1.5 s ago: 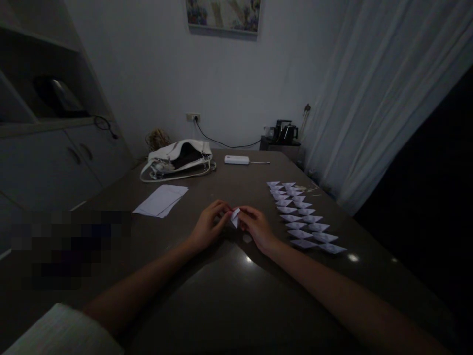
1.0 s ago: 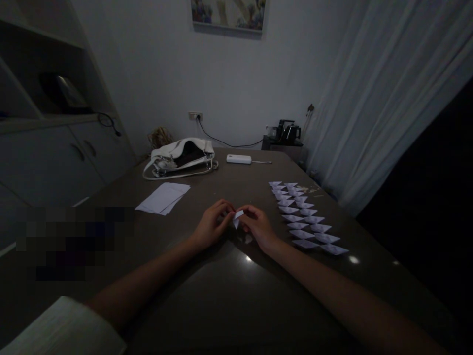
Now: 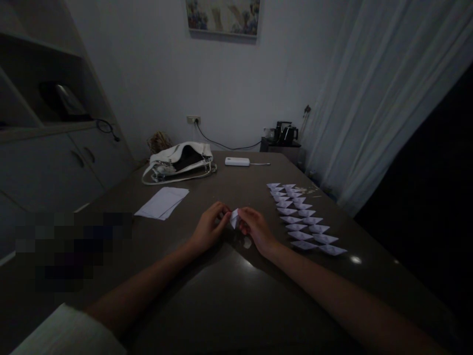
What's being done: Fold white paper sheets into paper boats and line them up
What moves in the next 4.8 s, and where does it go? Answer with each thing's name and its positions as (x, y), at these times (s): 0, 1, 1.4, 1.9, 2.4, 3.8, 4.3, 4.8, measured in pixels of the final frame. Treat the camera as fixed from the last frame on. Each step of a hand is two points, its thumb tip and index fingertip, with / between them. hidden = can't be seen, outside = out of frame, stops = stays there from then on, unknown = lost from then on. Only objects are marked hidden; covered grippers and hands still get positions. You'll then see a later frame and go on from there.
left hand: (230, 214)/(232, 218) (238, 227)/(240, 220) (236, 223)/(237, 220) (233, 217)/(233, 220) stops
right hand: (239, 211)/(238, 218) (244, 209)/(245, 214) (244, 211)/(246, 212) (235, 215)/(237, 224) (234, 217)/(233, 221) (233, 219)/(236, 224) (235, 217)/(235, 220) (237, 214)/(237, 218)

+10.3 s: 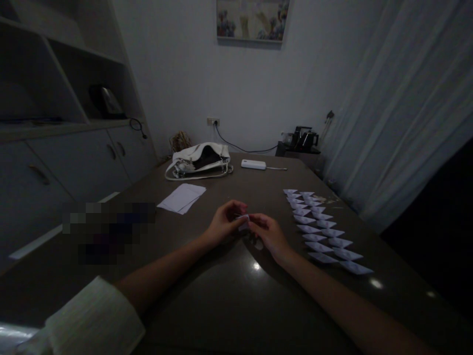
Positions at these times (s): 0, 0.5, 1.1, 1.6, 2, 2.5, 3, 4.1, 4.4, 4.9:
small folded white paper: (244, 223) (245, 224) (246, 223) (247, 222) (249, 225) (250, 229) (254, 223) (250, 220) (252, 220) (250, 228)
left hand: (249, 218)/(246, 209) (251, 220)/(247, 210) (251, 220)/(249, 213) (252, 219)/(247, 223) (254, 222)/(248, 226) (255, 225)/(248, 229) (256, 220)/(253, 235) (257, 227)/(254, 234) (256, 222)/(252, 235) (253, 217)/(252, 230)
right hand: (248, 222)/(246, 217) (248, 222)/(247, 222) (250, 220)/(250, 222) (252, 220)/(254, 222) (253, 216)/(255, 224) (251, 218)/(253, 235) (255, 214)/(252, 235) (252, 215)/(251, 230) (252, 216)/(249, 233) (251, 219)/(249, 236)

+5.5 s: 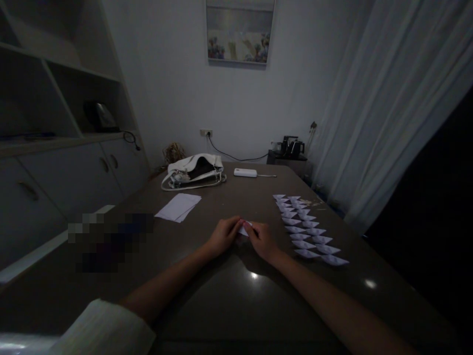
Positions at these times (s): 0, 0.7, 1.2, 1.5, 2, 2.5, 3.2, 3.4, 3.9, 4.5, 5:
small folded white paper: (243, 229) (245, 226) (244, 226) (243, 227) (246, 224) (246, 222) stops
left hand: (244, 222)/(241, 233) (244, 220)/(240, 225) (243, 220)/(240, 222) (243, 221)/(238, 223) (245, 223)/(241, 233) (244, 222)/(239, 232) (242, 218)/(239, 223) stops
right hand: (244, 224)/(245, 238) (245, 223)/(243, 232) (245, 223)/(244, 234) (244, 223)/(244, 237) (246, 221)/(245, 235) (250, 216)/(248, 231) (244, 223)/(248, 232) (247, 220)/(249, 228) (248, 218)/(246, 221) (248, 219)/(243, 218) (247, 222)/(249, 219)

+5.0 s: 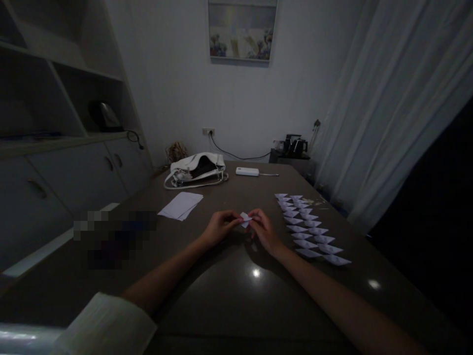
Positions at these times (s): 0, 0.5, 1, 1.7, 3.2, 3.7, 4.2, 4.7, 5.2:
right hand: (249, 221)/(251, 218) (246, 220)/(249, 221) (246, 221)/(247, 222) (247, 220)/(250, 220) (246, 222)/(247, 221) (246, 221)/(248, 226) (245, 226)/(247, 229) (248, 220)/(248, 224) (249, 220)/(250, 224)

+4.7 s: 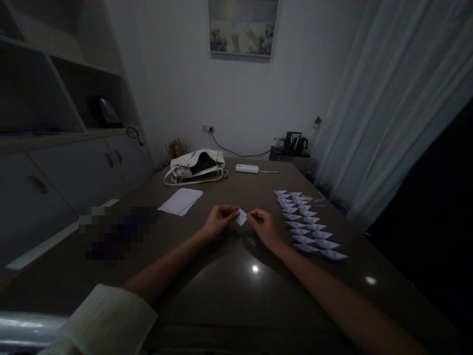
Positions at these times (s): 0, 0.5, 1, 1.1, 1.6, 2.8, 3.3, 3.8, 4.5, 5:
left hand: (241, 214)/(242, 209) (243, 214)/(243, 210) (245, 215)/(243, 220) stops

